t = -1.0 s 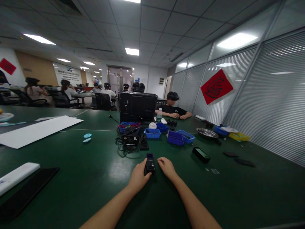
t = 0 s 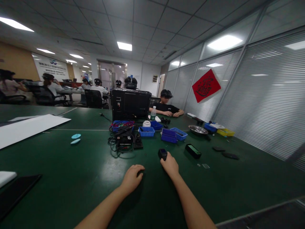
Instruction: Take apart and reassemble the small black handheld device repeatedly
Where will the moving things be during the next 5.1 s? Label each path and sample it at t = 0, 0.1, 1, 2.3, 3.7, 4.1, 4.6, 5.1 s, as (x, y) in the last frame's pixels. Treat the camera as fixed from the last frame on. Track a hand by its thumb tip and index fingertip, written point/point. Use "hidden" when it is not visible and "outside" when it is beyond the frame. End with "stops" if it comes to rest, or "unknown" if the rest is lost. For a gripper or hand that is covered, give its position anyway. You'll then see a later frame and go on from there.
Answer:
black handheld device casing: (163, 155) (164, 155) (148, 161) (153, 164) (151, 171) stops
green circuit board: hidden hidden (166, 157) (165, 155) (155, 159) (158, 152) (152, 161) (151, 162)
left hand: (141, 174)/(146, 170) (141, 174)/(146, 170) (147, 172)/(149, 172) (148, 176)/(153, 173) (146, 177)/(147, 164) (145, 173)/(145, 161) stops
right hand: (162, 158)/(167, 152) (164, 158)/(167, 153) (151, 158)/(149, 162) (165, 156)/(166, 153) (160, 165)/(157, 157) (162, 156)/(160, 149) (157, 165)/(154, 157) (156, 167)/(154, 159)

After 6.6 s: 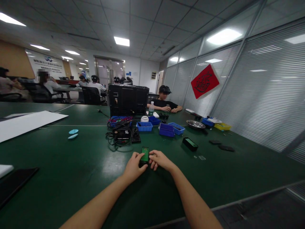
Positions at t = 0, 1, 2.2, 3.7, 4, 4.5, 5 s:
black handheld device casing: (144, 158) (149, 151) (142, 156) (99, 156) (78, 157) (60, 159) (75, 159)
left hand: (146, 165)/(145, 154) (143, 163)/(146, 158) (137, 154)/(137, 152) (101, 162)/(93, 153) (80, 162)/(70, 155) (64, 158)/(49, 157) (70, 160)/(68, 156)
right hand: (149, 157)/(149, 155) (150, 158)/(154, 148) (148, 153)/(145, 147) (156, 151)/(153, 150) stops

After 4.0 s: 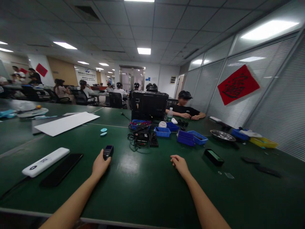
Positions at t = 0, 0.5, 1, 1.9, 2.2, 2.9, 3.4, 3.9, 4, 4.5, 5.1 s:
black handheld device casing: (108, 152) (96, 151) (106, 152) (148, 157) (160, 158) (171, 157) (178, 157) (178, 155) (179, 154) (176, 150) (162, 159)
left hand: (109, 156)/(102, 149) (99, 150)/(90, 148) (103, 153)/(101, 149) (147, 159)/(145, 153) (161, 162)/(156, 154) (156, 163)/(161, 160) (157, 162)/(158, 159) (158, 163)/(159, 158) (158, 163)/(159, 158) (160, 164)/(160, 159) (162, 168)/(163, 167)
right hand: (173, 159)/(170, 157) (173, 158)/(171, 157) (172, 159)/(170, 158) (171, 160)/(168, 159) (171, 159)/(167, 158) (172, 161)/(176, 158) (175, 162)/(182, 156) (177, 161)/(183, 158) (178, 159)/(184, 157) (175, 153)/(179, 147) (176, 155)/(175, 151)

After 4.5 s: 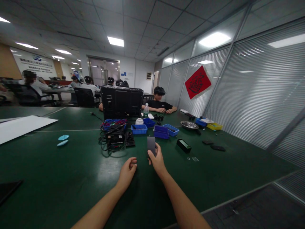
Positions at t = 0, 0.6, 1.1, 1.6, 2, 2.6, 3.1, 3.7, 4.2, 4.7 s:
black handheld device casing: (151, 146) (138, 158) (140, 159) (140, 159) (140, 160) (143, 159) (140, 165) stops
green circuit board: hidden (153, 151) (151, 152) (154, 151) (155, 151) (151, 152) (148, 155) (144, 153) (142, 158) (141, 162)
left hand: (136, 165)/(136, 159) (138, 168)/(139, 167) (139, 170)/(141, 165) (139, 169)/(140, 162) (138, 169)/(140, 161) (135, 167)/(136, 156) (134, 171)/(133, 153) (135, 171)/(135, 157) stops
right hand: (149, 150)/(154, 143) (151, 152)/(151, 148) (154, 152)/(154, 148) (153, 155)/(156, 148) (157, 151)/(158, 150) (152, 155)/(152, 149) (151, 160)/(150, 153) (148, 158)/(146, 151) (145, 163)/(144, 157) (144, 166)/(143, 157)

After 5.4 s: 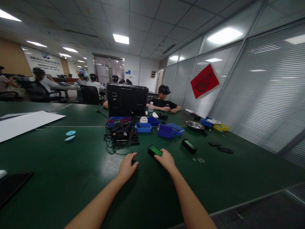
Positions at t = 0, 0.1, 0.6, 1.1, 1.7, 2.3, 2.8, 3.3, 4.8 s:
black handheld device casing: (155, 153) (162, 150) (159, 150) (157, 151) (150, 153) (146, 157) (135, 155) (131, 157) (55, 153)
green circuit board: (156, 151) (162, 148) (159, 149) hidden hidden hidden hidden hidden hidden
left hand: (136, 163)/(137, 154) (136, 163)/(137, 154) (136, 163)/(137, 155) (136, 163)/(137, 155) (136, 163)/(137, 155) (139, 161)/(138, 154) (135, 163)/(132, 150) (130, 166)/(127, 152) (62, 151)/(46, 154)
right hand: (156, 156)/(160, 152) (161, 152)/(166, 150) (159, 153)/(163, 149) (158, 155)/(161, 149) (149, 160)/(152, 153) (148, 156)/(148, 151) (142, 158)/(139, 155) (145, 151)/(141, 150) (145, 152)/(144, 152)

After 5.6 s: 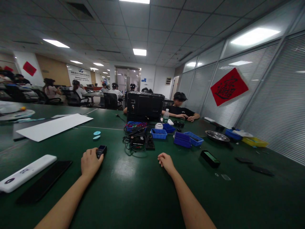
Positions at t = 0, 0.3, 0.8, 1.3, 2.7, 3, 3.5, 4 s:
black handheld device casing: (101, 151) (101, 152) (112, 154) (128, 158) (157, 158) (166, 156) (170, 156) (171, 148)
left hand: (102, 154)/(97, 150) (103, 156)/(102, 148) (113, 159)/(113, 150) (130, 165)/(131, 155) (151, 166)/(151, 157) stops
right hand: (161, 159)/(159, 158) (160, 158)/(159, 158) (160, 159)/(158, 158) (160, 158)/(158, 158) (158, 160)/(161, 158) (166, 159)/(169, 157) (169, 159)/(174, 151) (174, 146)/(173, 144)

